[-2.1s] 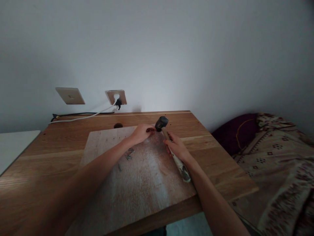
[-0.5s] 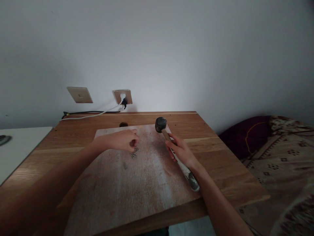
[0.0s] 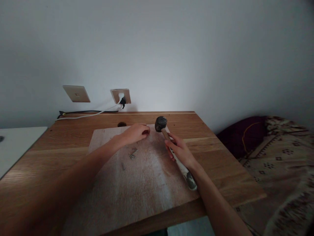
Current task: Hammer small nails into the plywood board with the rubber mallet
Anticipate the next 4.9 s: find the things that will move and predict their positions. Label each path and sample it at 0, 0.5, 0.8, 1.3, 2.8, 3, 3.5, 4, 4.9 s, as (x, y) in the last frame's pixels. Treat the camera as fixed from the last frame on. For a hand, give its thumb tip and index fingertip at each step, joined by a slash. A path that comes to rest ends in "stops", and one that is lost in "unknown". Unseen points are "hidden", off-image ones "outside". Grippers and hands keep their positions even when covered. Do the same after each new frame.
rubber mallet with white handle: (173, 149) (172, 150) (170, 149) (168, 152) (163, 151) (160, 151) (158, 152) (158, 153) (153, 152)
small nail: (149, 132) (151, 131) (151, 132) (147, 133) (144, 133) (142, 134) hidden hidden hidden
small nail: hidden hidden hidden hidden hidden hidden hidden (138, 133) (132, 136)
left hand: (146, 134)/(149, 136) (147, 133)/(151, 134) (149, 133)/(151, 129) (143, 135)/(149, 128) (142, 135)/(145, 127) (140, 135)/(143, 126) (135, 154)/(138, 155) (134, 135)/(140, 135) (131, 138)/(133, 137)
right hand: (164, 141)/(162, 136) (163, 141)/(161, 137) (162, 141)/(159, 136) (158, 145)/(154, 139) (150, 136)/(153, 136) (146, 134)/(149, 137) (144, 136)/(147, 140) (145, 136)/(147, 138) (138, 138)/(143, 141)

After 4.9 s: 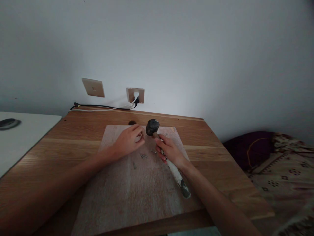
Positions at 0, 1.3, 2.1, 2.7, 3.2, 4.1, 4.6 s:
rubber mallet with white handle: (165, 155) (165, 150) (159, 151) (157, 155) (168, 157) (156, 155) (154, 151)
left hand: (142, 137)/(144, 137) (139, 135)/(143, 134) (139, 137)/(143, 125) (138, 136)/(143, 126) (143, 159)/(144, 163) (134, 135)/(135, 135) (134, 136)/(137, 127)
right hand: (152, 139)/(155, 142) (150, 133)/(153, 136) (146, 131)/(147, 135) (143, 135)/(145, 139) (156, 134)/(154, 136) (144, 135)/(144, 137) (142, 127)/(142, 132)

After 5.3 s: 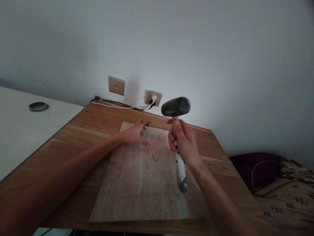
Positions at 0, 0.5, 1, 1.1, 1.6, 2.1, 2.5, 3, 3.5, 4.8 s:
rubber mallet with white handle: (179, 146) (186, 150) (184, 160) (183, 162) (172, 158) (162, 152) (162, 152) (178, 154) (169, 157) (163, 169)
small nail: (147, 165) (147, 165) (147, 165) (147, 165) (147, 165) (147, 165) (147, 165) (152, 171) (137, 132) hidden
small nail: (154, 159) (154, 159) (149, 146) (148, 143) (144, 132) (143, 132) (142, 133) hidden hidden hidden
left hand: (150, 146)/(153, 124) (148, 136)/(152, 129) (155, 160)/(153, 161) (155, 157)/(155, 160) (143, 134)/(144, 134) (142, 135)/(146, 125) (142, 137)/(145, 125) (146, 169)/(152, 174) (136, 132)/(138, 133) (138, 132)/(139, 127)
right hand: (171, 122)/(165, 126) (181, 122)/(173, 124) (178, 135)/(171, 136) (177, 136)/(170, 138) (165, 135)/(160, 138) (153, 131)/(149, 135) (151, 132)/(148, 136) (172, 130)/(165, 133) (161, 134)/(156, 137) (164, 146)/(162, 149)

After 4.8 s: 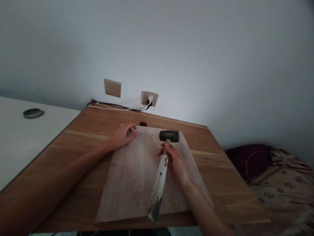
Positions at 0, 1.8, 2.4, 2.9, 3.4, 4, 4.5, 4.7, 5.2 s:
rubber mallet with white handle: (163, 167) (155, 174) stops
plywood board: (152, 167) (204, 166) (150, 176) stops
left hand: (136, 133)/(137, 128) (205, 181)/(199, 164) (136, 195)/(141, 173) (130, 136)/(134, 136) (133, 137)/(135, 138) (138, 130)/(137, 133) (142, 137)/(138, 141) (142, 129)/(140, 136) (148, 139)/(143, 141)
right hand: (163, 144)/(161, 147) (233, 185)/(229, 174) (182, 197)/(188, 178) (169, 138)/(168, 140) (165, 140)/(163, 142) (159, 137)/(155, 140) (154, 139)/(151, 141) (155, 137)/(150, 140) (161, 139)/(155, 139)

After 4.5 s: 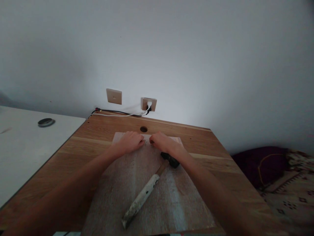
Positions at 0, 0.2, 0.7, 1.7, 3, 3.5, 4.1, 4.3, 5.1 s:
plywood board: (148, 179) (148, 179) (148, 179) (148, 179) (86, 164) (101, 165) (164, 182) stops
left hand: (143, 142)/(138, 145) (142, 133)/(140, 140) (148, 143)/(144, 146) (134, 147)/(139, 149) (12, 162)/(25, 168) (38, 168)/(43, 166) (122, 169)/(122, 156) (130, 167)/(130, 151) (124, 163)/(128, 151)
right hand: (154, 143)/(151, 146) (154, 141)/(150, 144) (160, 142)/(155, 143) (170, 159)/(163, 153) (121, 164)/(123, 152) (131, 171)/(133, 159) (201, 180)/(198, 172) (204, 182)/(202, 173) (200, 179)/(197, 172)

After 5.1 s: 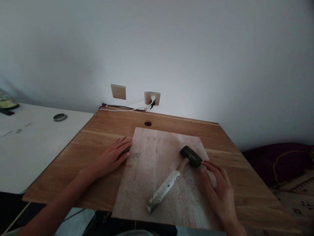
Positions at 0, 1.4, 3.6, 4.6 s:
rubber mallet with white handle: (176, 174) (176, 174) (200, 181) (192, 175)
small nail: hidden hidden (132, 134) (150, 136)
left hand: (129, 154)/(133, 144) (127, 147)/(132, 139) (129, 136)/(131, 136) (148, 137)/(150, 138)
right hand: (203, 171)/(201, 164) (206, 170)/(205, 165) (192, 173)/(195, 162) (183, 166)/(179, 161)

